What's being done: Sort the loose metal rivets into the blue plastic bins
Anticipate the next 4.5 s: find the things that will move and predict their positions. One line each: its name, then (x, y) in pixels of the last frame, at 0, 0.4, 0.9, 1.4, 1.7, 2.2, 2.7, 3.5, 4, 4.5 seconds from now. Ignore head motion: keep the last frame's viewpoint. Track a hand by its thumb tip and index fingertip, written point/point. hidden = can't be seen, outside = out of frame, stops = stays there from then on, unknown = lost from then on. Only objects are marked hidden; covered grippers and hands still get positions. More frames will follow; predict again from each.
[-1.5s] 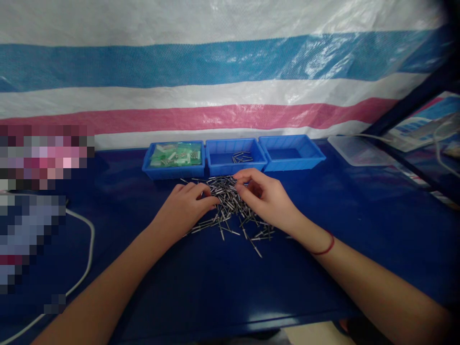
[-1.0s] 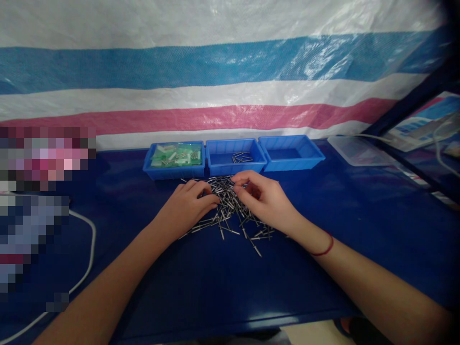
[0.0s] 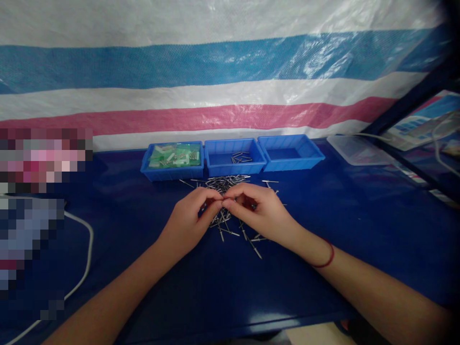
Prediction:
silver metal rivet: hidden hidden hidden hidden hidden (218, 200) (222, 202) (226, 206) (254, 157) hidden
left hand: (221, 203)/(221, 203) (226, 207)/(225, 209) (220, 203)/(219, 201) (208, 199)/(213, 195) (210, 208)/(212, 205) (213, 201)/(214, 202) (220, 207)/(219, 205) (222, 211)/(225, 213) (217, 206)/(222, 197) (211, 205)/(211, 205)
right hand: (225, 205)/(224, 202) (227, 204)/(228, 204) (228, 201)/(226, 206) (259, 160)/(253, 160) (246, 175)/(243, 172) (225, 210)/(221, 203) (223, 210)/(220, 213) (229, 210)/(241, 222) (261, 153)/(254, 164) (241, 183)/(238, 187)

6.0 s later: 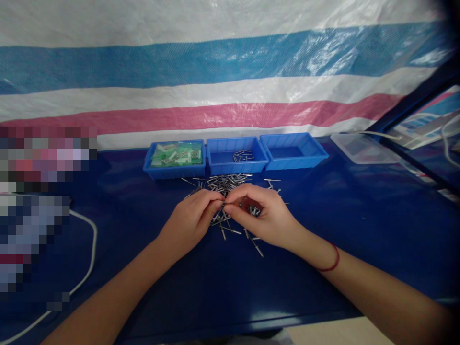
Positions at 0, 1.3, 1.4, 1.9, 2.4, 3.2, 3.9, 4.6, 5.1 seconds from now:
silver metal rivet: (224, 202) (224, 199) (224, 198) (226, 196) (241, 168) hidden hidden hidden hidden
left hand: (222, 204)/(225, 203) (220, 203)/(221, 197) (221, 203)/(221, 196) (219, 203)/(222, 199) (221, 207)/(227, 185) (219, 219)/(224, 209) (215, 201)/(215, 205) (226, 208)/(227, 209) (223, 206)/(220, 205)
right hand: (227, 209)/(226, 208) (230, 204)/(224, 207) (230, 202)/(224, 205) (230, 202)/(228, 201) (247, 176)/(247, 171) (243, 182)/(239, 183) (229, 206)/(226, 205) (228, 204)/(222, 204) (230, 202)/(226, 210)

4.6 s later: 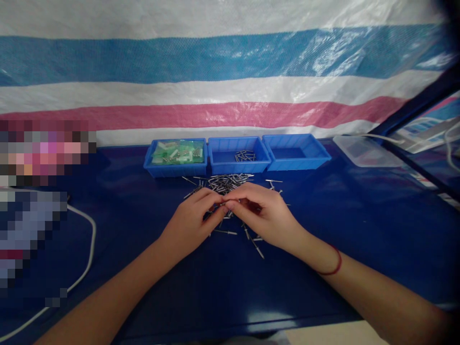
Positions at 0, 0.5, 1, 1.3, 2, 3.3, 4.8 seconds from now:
left hand: (227, 208)/(228, 209) (224, 205)/(222, 205) (210, 207)/(220, 202) (216, 216)/(219, 215) (216, 202)/(219, 205) (221, 204)/(221, 204) (223, 212)/(223, 213)
right hand: (230, 204)/(223, 204) (232, 202)/(227, 210) (257, 163)/(252, 163) (247, 180)/(241, 181) (238, 199)/(230, 201) (231, 202)/(224, 200) (246, 178)/(242, 185)

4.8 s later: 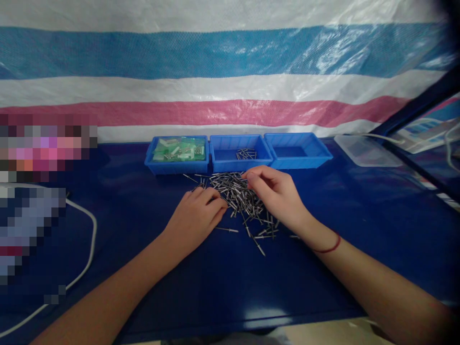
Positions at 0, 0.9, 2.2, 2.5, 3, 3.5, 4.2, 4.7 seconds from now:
silver metal rivet: hidden (228, 198) (227, 191) (258, 153) hidden hidden hidden hidden
left hand: (225, 210)/(224, 210) (224, 199)/(226, 201) (225, 200)/(226, 194) (223, 202)/(226, 192) (222, 207)/(224, 203) (222, 207)/(220, 204) (219, 199)/(217, 202) (227, 203)/(230, 205)
right hand: (249, 175)/(244, 182) (233, 200)/(234, 206) (238, 194)/(234, 198) (265, 154)/(257, 164) (250, 175)/(243, 176) (246, 180)/(240, 181) (237, 196)/(232, 194) (232, 202)/(230, 201)

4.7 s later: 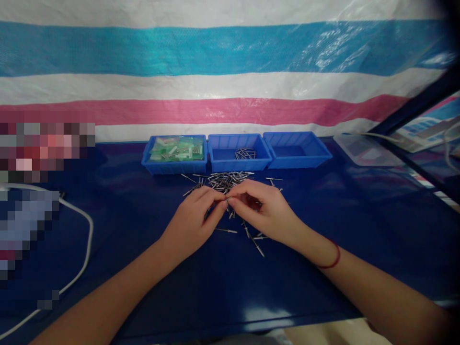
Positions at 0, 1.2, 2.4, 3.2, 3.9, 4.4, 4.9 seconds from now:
silver metal rivet: hidden hidden hidden (225, 196) (225, 198) (226, 196) (260, 145)
left hand: (225, 204)/(228, 206) (224, 204)/(224, 201) (233, 220)/(229, 216) (220, 200)/(220, 203) (228, 206)/(229, 203) (223, 201)/(222, 203) (227, 207)/(229, 205)
right hand: (231, 203)/(228, 202) (235, 195)/(227, 197) (248, 177)/(243, 182) (234, 198)/(231, 194) (231, 203)/(226, 202) (232, 201)/(224, 201) (264, 149)/(256, 155)

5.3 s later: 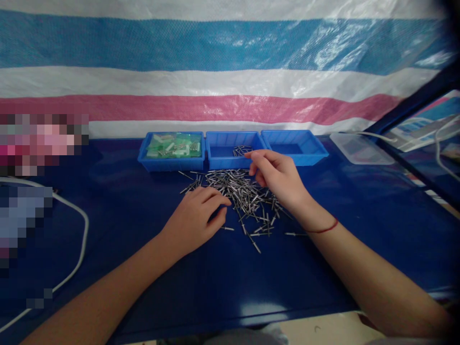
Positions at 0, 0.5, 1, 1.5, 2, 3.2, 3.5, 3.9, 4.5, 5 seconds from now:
silver metal rivet: hidden hidden hidden hidden hidden (223, 196) (221, 197) (242, 153) hidden hidden
left hand: (224, 210)/(231, 207) (231, 213)/(228, 211) (228, 212)/(223, 210) (224, 208)/(220, 209) (218, 203)/(216, 205) (223, 201)/(220, 204) (219, 202)/(216, 204) (223, 204)/(226, 189) (232, 217)/(230, 213) (210, 199)/(209, 203)
right hand: (251, 154)/(244, 159) (248, 166)/(243, 173) (244, 172)/(238, 179) (243, 175)/(237, 181) (238, 184)/(233, 190) (229, 200)/(223, 199) (230, 200)/(223, 199) (250, 162)/(245, 166) (252, 162)/(248, 167) (238, 183)/(233, 189)

